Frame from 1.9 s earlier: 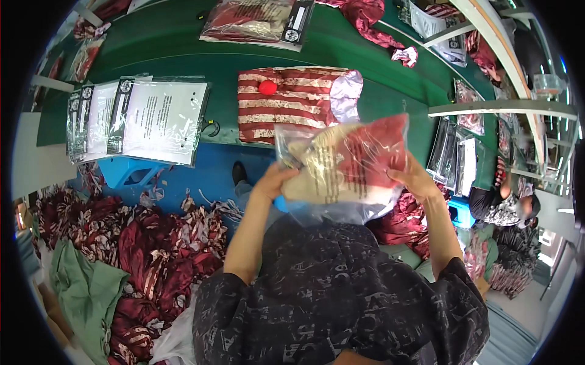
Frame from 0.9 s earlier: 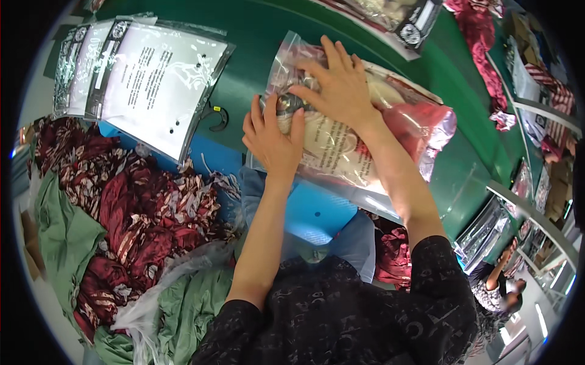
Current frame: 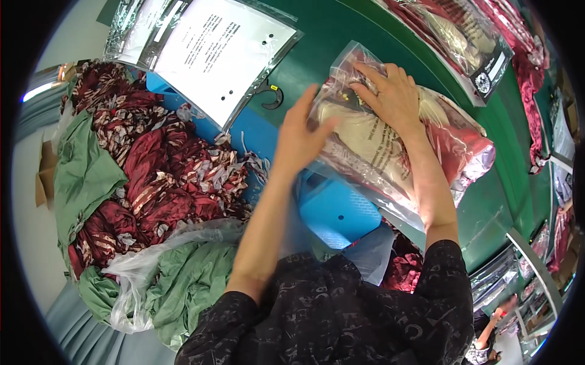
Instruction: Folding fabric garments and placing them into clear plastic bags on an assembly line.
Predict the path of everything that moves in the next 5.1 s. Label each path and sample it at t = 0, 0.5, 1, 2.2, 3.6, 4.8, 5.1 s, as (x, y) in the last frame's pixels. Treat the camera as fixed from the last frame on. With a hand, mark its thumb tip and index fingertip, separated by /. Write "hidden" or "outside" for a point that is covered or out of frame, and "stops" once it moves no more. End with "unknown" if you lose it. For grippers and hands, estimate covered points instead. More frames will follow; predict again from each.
clown mask in clear inner bag: (395, 139) (385, 143) (382, 140) (470, 181) (415, 169) (349, 67) (363, 74)
folded red-and-white striped costume: (404, 137) (404, 137) (404, 137) (439, 176) (383, 181) (319, 77) (335, 75)
clear hanger bag with printed insert: (218, 55) (218, 55) (218, 55) (229, 49) (327, 63) (320, 49) (330, 61)
left hand: (329, 121)/(317, 93) (279, 133)/(307, 126) (317, 125)/(340, 131) (274, 81)/(273, 71) (324, 100)/(329, 92) (318, 113)/(331, 126) (314, 136)/(322, 154)
right hand: (357, 86)/(359, 65) (358, 84)/(358, 63) (359, 85)/(359, 65) (441, 139)/(450, 123) (370, 130)/(363, 116) outside outside

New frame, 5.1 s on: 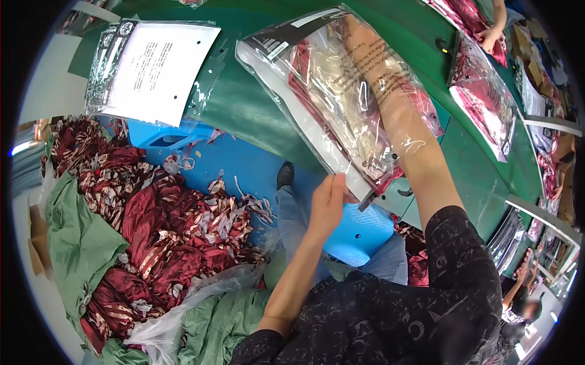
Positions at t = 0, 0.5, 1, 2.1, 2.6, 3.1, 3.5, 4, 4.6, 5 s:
clown mask in clear inner bag: (358, 105) (346, 110) (332, 102) (310, 112) (325, 132) (320, 115) (317, 114) (294, 107) (295, 100) (292, 96)
folded red-and-white striped costume: (336, 111) (332, 122) (326, 113) (314, 123) (332, 145) (326, 127) (322, 124) (298, 117) (299, 106) (296, 102)
clear hanger bag with printed insert: (336, 100) (328, 104) (316, 107) (305, 111) (321, 129) (316, 115) (313, 115) (292, 107) (291, 100) (288, 99)
left hand: (334, 174)/(343, 188) (336, 175)/(340, 186) (345, 183)/(353, 190) (310, 173)/(268, 175) (305, 202)/(303, 199) (311, 195)/(303, 182) (291, 181)/(291, 178) (279, 175)/(283, 173) (324, 148)/(343, 125) (320, 152)/(340, 131)
right hand: (337, 25)/(344, 21) (304, 68)/(303, 46) (271, 116)/(264, 96) (382, 130)/(395, 110) (400, 162)/(406, 160) (394, 145)/(394, 135) (381, 141)/(385, 137) (379, 146)/(383, 131) (362, 146)/(361, 138) (352, 141)/(350, 138)

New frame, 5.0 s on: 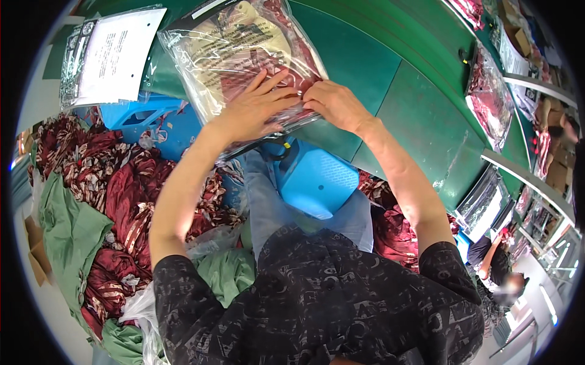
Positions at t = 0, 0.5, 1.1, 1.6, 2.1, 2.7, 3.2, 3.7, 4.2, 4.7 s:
clown mask in clear inner bag: (247, 62) (246, 68) (253, 68) (259, 64) (250, 70) (260, 66) (266, 65) (275, 57) (265, 54) (413, 66)
clear hanger bag with printed insert: (243, 66) (245, 73) (254, 72) (260, 69) (257, 70) (267, 64) (273, 63) (269, 59) (256, 57) (388, 54)
left hand: (277, 117)/(297, 96) (265, 129)/(278, 118) (269, 128)/(280, 117) (269, 128)/(281, 114) (224, 131)/(227, 125) (241, 131)/(246, 121) (244, 131)/(250, 121) (317, 166)/(324, 169) (198, 58)/(182, 44) (338, 18)/(328, 6)
right hand: (311, 104)/(309, 101) (317, 102)/(316, 100) (314, 95)/(313, 92) (315, 92)/(322, 92) (287, 108)/(277, 82) (256, 125)/(253, 121) (260, 120)/(260, 115) (327, 103)/(339, 90) (326, 84)/(321, 96) (453, 114)/(440, 117)

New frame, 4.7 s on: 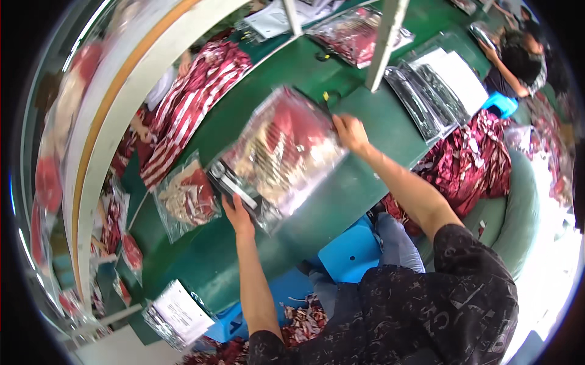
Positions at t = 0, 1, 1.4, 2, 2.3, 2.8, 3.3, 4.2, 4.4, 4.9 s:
clown mask in clear inner bag: (283, 151) (332, 67) (332, 67) (332, 67) hidden hidden hidden hidden hidden hidden
clear hanger bag with printed insert: (276, 158) (319, 83) stops
red satin costume with striped sleeves: hidden (442, 176) (447, 152) (389, 205) (340, 219) (288, 282) (283, 347) (324, 327) (284, 353) (262, 305)
left hand: (234, 195)/(227, 191) (248, 97)/(247, 102) (337, 187)/(334, 183) (352, 191)/(358, 188) (280, 213)/(291, 200) (216, 328)/(212, 317) (301, 350)/(292, 346) outside outside (184, 351)/(182, 351)
right hand: (335, 118)/(338, 129) (441, 198)/(443, 197) (449, 164)/(448, 166) (423, 185)/(418, 183) (382, 226)/(381, 221) (291, 263)/(288, 261) (237, 352)/(237, 349) (549, 89)/(546, 91) (526, 74)/(526, 72) (419, 58)/(416, 52)

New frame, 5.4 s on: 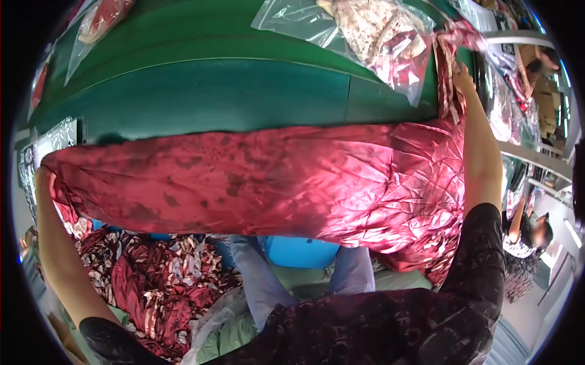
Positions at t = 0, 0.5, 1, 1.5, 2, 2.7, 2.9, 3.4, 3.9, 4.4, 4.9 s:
red satin costume with striped sleeves: (274, 182) (273, 231) (241, 157) (233, 169) (309, 143) (320, 139) (306, 144) (316, 159) (320, 160) (320, 161) (330, 168)
right hand: (445, 54)/(453, 48) (402, 156)/(405, 155) (421, 66)/(425, 75) (408, 82)/(414, 77) (440, 103)/(427, 91) (428, 116)/(427, 107) (416, 94)/(415, 91) (417, 111)/(418, 111) (425, 113)/(439, 112) (430, 136)/(440, 130) (423, 164)/(428, 150)

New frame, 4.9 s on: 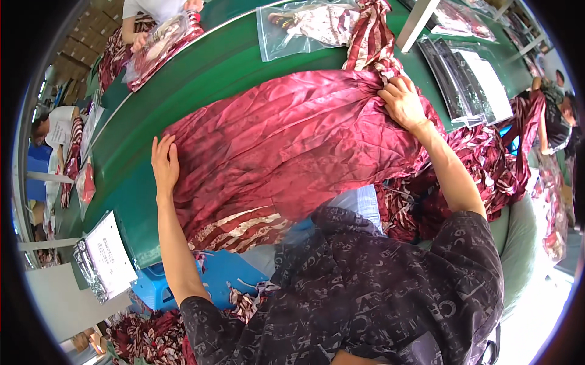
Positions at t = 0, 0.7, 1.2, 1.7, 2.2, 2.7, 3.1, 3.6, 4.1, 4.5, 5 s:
red satin costume with striped sleeves: (288, 155) (302, 147) (290, 152) (308, 157) (297, 160) (280, 162) (278, 153) (277, 149) (277, 159) (292, 164) (290, 164)
left hand: (178, 151)/(173, 137) (196, 162)/(190, 147) (203, 169)/(194, 152) (172, 155)/(188, 148) (187, 157)/(181, 149) (148, 168)/(146, 169) (152, 147)/(153, 149) (155, 149)/(156, 150) (160, 185)/(160, 182) (149, 190)/(145, 186) (223, 174)/(208, 156)
right hand: (390, 103)/(380, 87) (386, 27)/(387, 20) outside (236, 125)/(222, 106) (383, 115)/(369, 95) (347, 92)/(354, 78) (341, 70)/(346, 61) (331, 53)/(333, 45) (359, 68)/(357, 63) (369, 82)/(364, 71) (376, 74)/(370, 65)

